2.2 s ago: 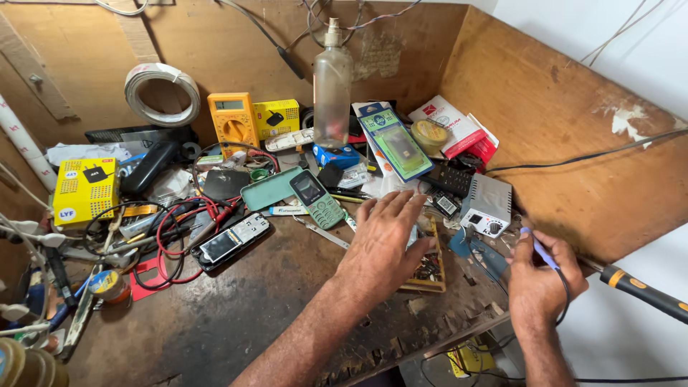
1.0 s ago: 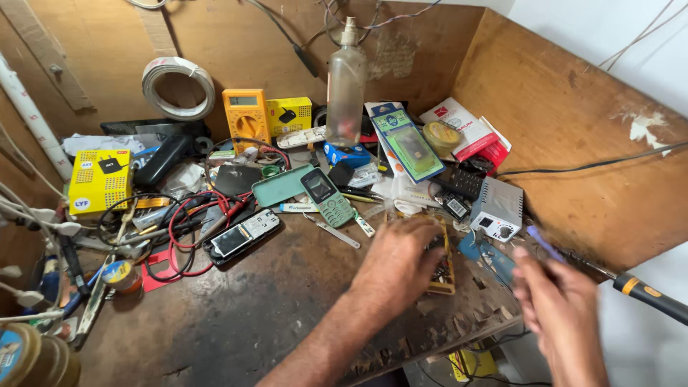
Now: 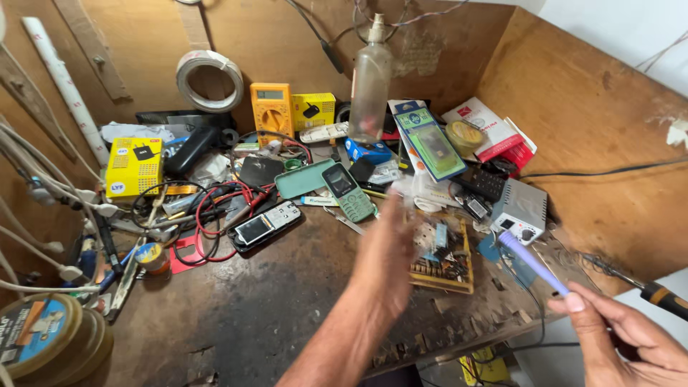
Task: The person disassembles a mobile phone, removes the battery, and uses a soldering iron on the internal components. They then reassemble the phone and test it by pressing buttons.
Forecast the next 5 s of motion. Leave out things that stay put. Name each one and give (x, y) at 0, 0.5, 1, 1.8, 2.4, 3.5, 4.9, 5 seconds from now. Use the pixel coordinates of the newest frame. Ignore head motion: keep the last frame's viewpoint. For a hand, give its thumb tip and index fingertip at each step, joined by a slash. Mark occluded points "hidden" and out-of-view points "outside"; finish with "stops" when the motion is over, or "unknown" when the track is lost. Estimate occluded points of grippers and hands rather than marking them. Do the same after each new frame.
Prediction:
purple-handled soldering iron: (532, 263) (513, 266) (581, 259) (574, 256) (557, 252) hidden hidden (486, 255)
small orange flux jar: (155, 261) (155, 261) (155, 261) (155, 261) (155, 261) (155, 261) (217, 241) (219, 242)
small blue and yellow jar lid: (148, 253) (148, 253) (148, 253) (148, 253) (148, 253) (148, 253) (225, 231) (224, 232)
left hand: (392, 191)/(411, 206) (384, 204)/(388, 201) (379, 183)/(329, 177) (339, 203)/(320, 170) (280, 222)/(269, 194) (285, 222)/(263, 193) (207, 245)/(190, 208) (210, 248)/(192, 211)
right hand: (576, 293)/(573, 289) (558, 298)/(556, 287) (616, 294)/(616, 283) (596, 278)/(602, 274) (563, 273)/(579, 272) (290, 218)/(288, 208) (209, 243)/(212, 224) (213, 245)/(208, 224)

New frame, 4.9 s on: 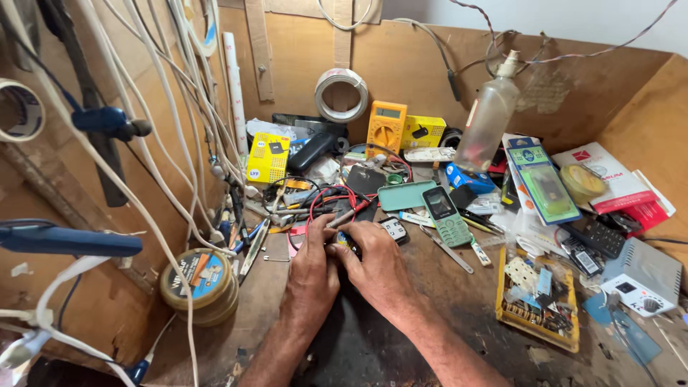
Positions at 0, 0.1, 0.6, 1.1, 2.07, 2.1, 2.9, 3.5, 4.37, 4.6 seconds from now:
small orange flux jar: (334, 246) (335, 247) (345, 251) (346, 249) (345, 252) (346, 251) (340, 239) (356, 220) stops
small blue and yellow jar lid: (341, 239) (341, 239) (349, 245) (359, 247) (353, 248) (354, 249) (418, 250) stops
mint green keypad phone: (445, 216) (445, 216) (445, 216) (445, 216) (445, 216) (445, 216) (445, 216) (446, 215) (443, 249) (457, 258)
left hand: (331, 249)/(327, 215) (333, 252)/(328, 218) (341, 258)/(331, 224) (338, 256)/(328, 222) (337, 260)/(336, 221) (337, 260)/(335, 222) (343, 251)/(335, 217) (359, 231)/(350, 202) (357, 229)/(345, 201) (357, 228)/(343, 201)
right hand: (337, 248)/(341, 232) (341, 251)/(340, 232) (351, 252)/(349, 238) (354, 261)/(346, 233) (359, 261)/(352, 236) (361, 261)/(350, 236) (470, 235)/(471, 231) (440, 228)/(468, 210) (444, 249)/(454, 238) (482, 222)/(482, 216)

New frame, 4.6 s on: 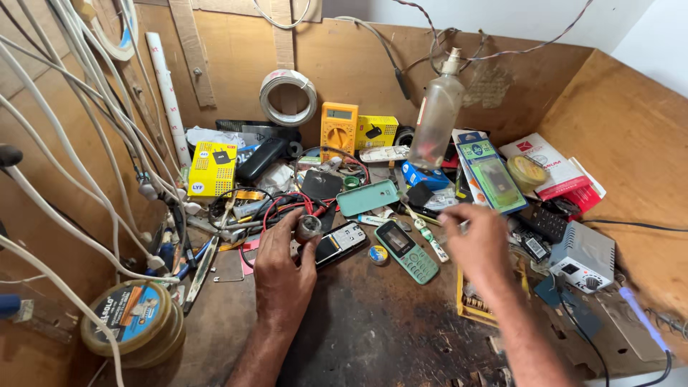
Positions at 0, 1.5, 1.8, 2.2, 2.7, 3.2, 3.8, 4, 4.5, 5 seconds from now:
small orange flux jar: (308, 228) (267, 246) (267, 251) (267, 251) (267, 251) (267, 251) (267, 251) (267, 251) (264, 248) (262, 245)
blue-handled screwdriver: hidden hidden hidden hidden hidden hidden hidden hidden (306, 229) (361, 239)
left hand: (314, 238)/(297, 211) (276, 251)/(261, 226) (261, 231)/(242, 219) (210, 240)/(199, 236) (203, 237)/(196, 233) (203, 235)/(192, 230) (201, 218)/(187, 214) (210, 203)/(198, 199) (292, 209)/(291, 217) (330, 218)/(321, 220)
right hand: (440, 219)/(440, 213) (352, 247)/(351, 234) (351, 248)/(351, 237) (353, 250)/(353, 240) (353, 250)/(353, 241) (353, 251)/(352, 241) (353, 251)/(352, 241) (352, 250)/(352, 242) (346, 257)/(359, 229) (361, 246)/(359, 226)

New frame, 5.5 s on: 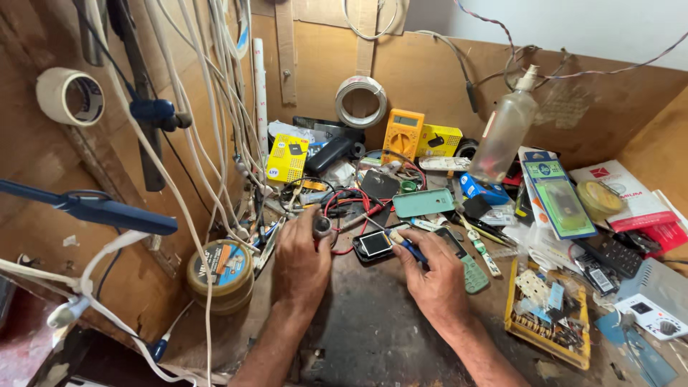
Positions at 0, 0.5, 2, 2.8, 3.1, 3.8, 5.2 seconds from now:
blue-handled screwdriver: (410, 248) (364, 242) (362, 247) (352, 250) (374, 247) (370, 249) (393, 245)
right hand: (394, 246)/(402, 229) (352, 242)/(355, 229) (360, 254)/(365, 237) (346, 251)/(348, 238) (367, 247)/(368, 239) (359, 246)/(363, 238) (404, 246)/(398, 251)

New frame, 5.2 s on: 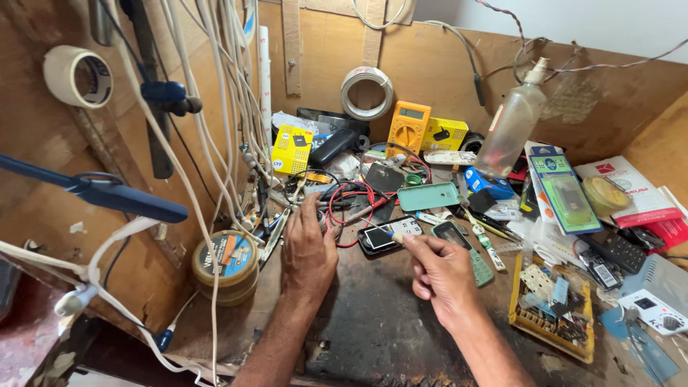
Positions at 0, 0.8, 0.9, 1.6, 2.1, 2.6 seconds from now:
blue-handled screwdriver: (399, 238) (459, 250) (458, 249) (453, 248) (450, 251) (445, 254)
left hand: (333, 228)/(313, 192) (395, 247)/(391, 209) (396, 246)/(389, 208) (393, 247)/(385, 208) stops
right hand: (410, 239)/(403, 244) (450, 241)/(454, 238) (448, 240)/(451, 236) (442, 241)/(446, 237) (439, 245)/(443, 238) (436, 253)/(440, 241)

